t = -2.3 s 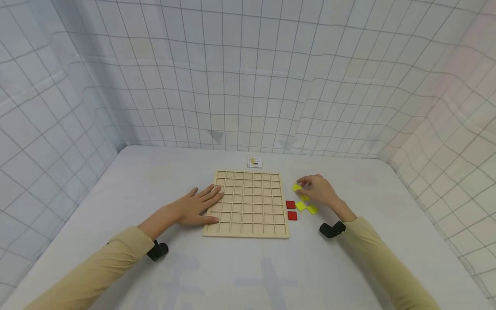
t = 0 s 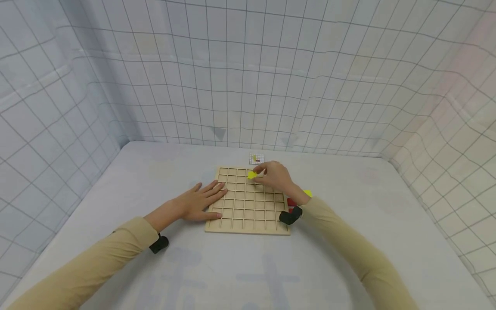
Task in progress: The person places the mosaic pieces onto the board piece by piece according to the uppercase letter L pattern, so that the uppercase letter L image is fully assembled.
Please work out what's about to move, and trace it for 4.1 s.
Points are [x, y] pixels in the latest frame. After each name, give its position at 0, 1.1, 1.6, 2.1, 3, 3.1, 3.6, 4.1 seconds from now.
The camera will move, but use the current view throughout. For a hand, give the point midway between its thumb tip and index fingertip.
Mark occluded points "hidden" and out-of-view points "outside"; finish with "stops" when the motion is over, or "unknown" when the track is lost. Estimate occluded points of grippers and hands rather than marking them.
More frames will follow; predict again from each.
yellow square tile: [252, 175] [241, 179] stops
right hand: [245, 176] [233, 179] [235, 177] [251, 174] [291, 183] [294, 186] [301, 195] [300, 195]

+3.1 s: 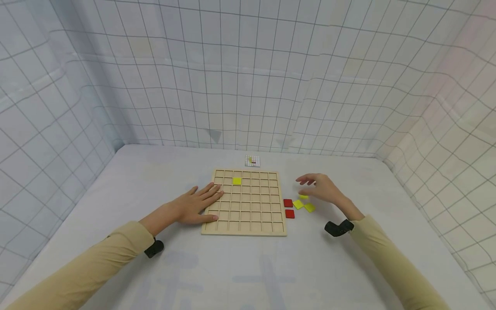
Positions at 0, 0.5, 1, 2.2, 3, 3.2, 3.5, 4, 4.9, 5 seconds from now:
yellow square tile: [303, 196] [303, 195] [303, 195] [280, 183] [250, 181] [243, 183] [239, 184] [237, 188] stops
right hand: [290, 187] [296, 196] [296, 196] [273, 184] [243, 181] [237, 183] [231, 185] [229, 188] stops

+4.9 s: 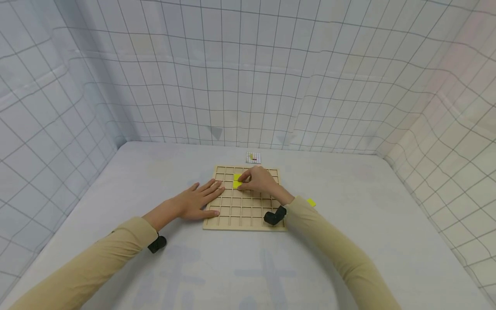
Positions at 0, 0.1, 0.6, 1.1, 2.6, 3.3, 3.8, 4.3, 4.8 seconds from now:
yellow square tile: [298, 201] [298, 201] [298, 201] [298, 201] [298, 200] [298, 200] [294, 195] [277, 189] [255, 185]
right hand: [230, 185] [230, 185] [231, 183] [250, 175] [290, 199] [290, 202] [287, 196] [269, 191] [247, 186]

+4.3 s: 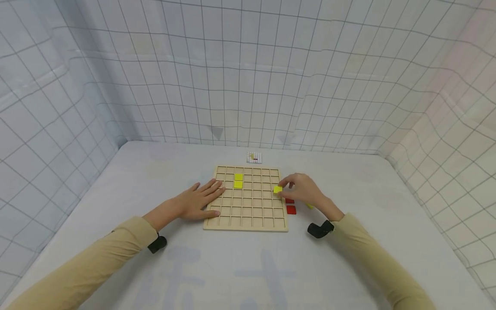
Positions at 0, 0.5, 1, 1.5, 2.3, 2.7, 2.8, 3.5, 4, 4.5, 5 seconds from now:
yellow square tile: [277, 189] [255, 185] [241, 187] [238, 191] stops
right hand: [270, 191] [248, 186] [233, 188] [231, 192] [231, 192] [242, 186] [247, 183] [284, 183] [298, 196] [303, 205] [304, 204]

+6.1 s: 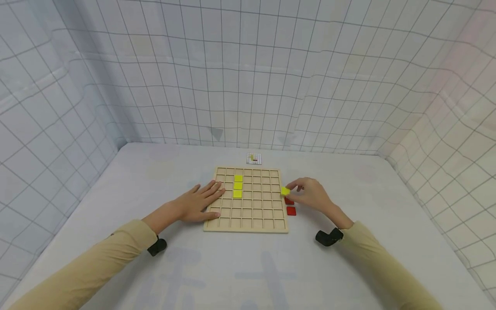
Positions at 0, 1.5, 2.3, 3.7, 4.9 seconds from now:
yellow square tile: [285, 191] [237, 202] stops
right hand: [278, 193] [230, 202] [232, 202] [282, 198] [277, 196]

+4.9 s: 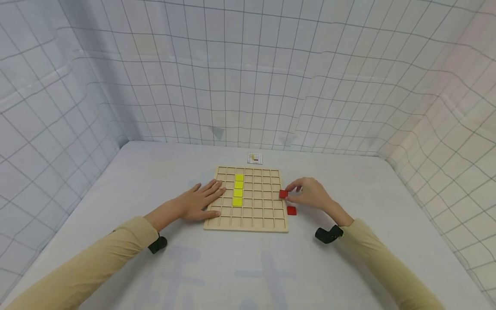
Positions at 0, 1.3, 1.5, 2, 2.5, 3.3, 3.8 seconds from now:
red square tile: [284, 195] [248, 202] stops
right hand: [278, 196] [243, 202] [243, 202] [254, 197] [276, 201] [284, 211] [282, 205]

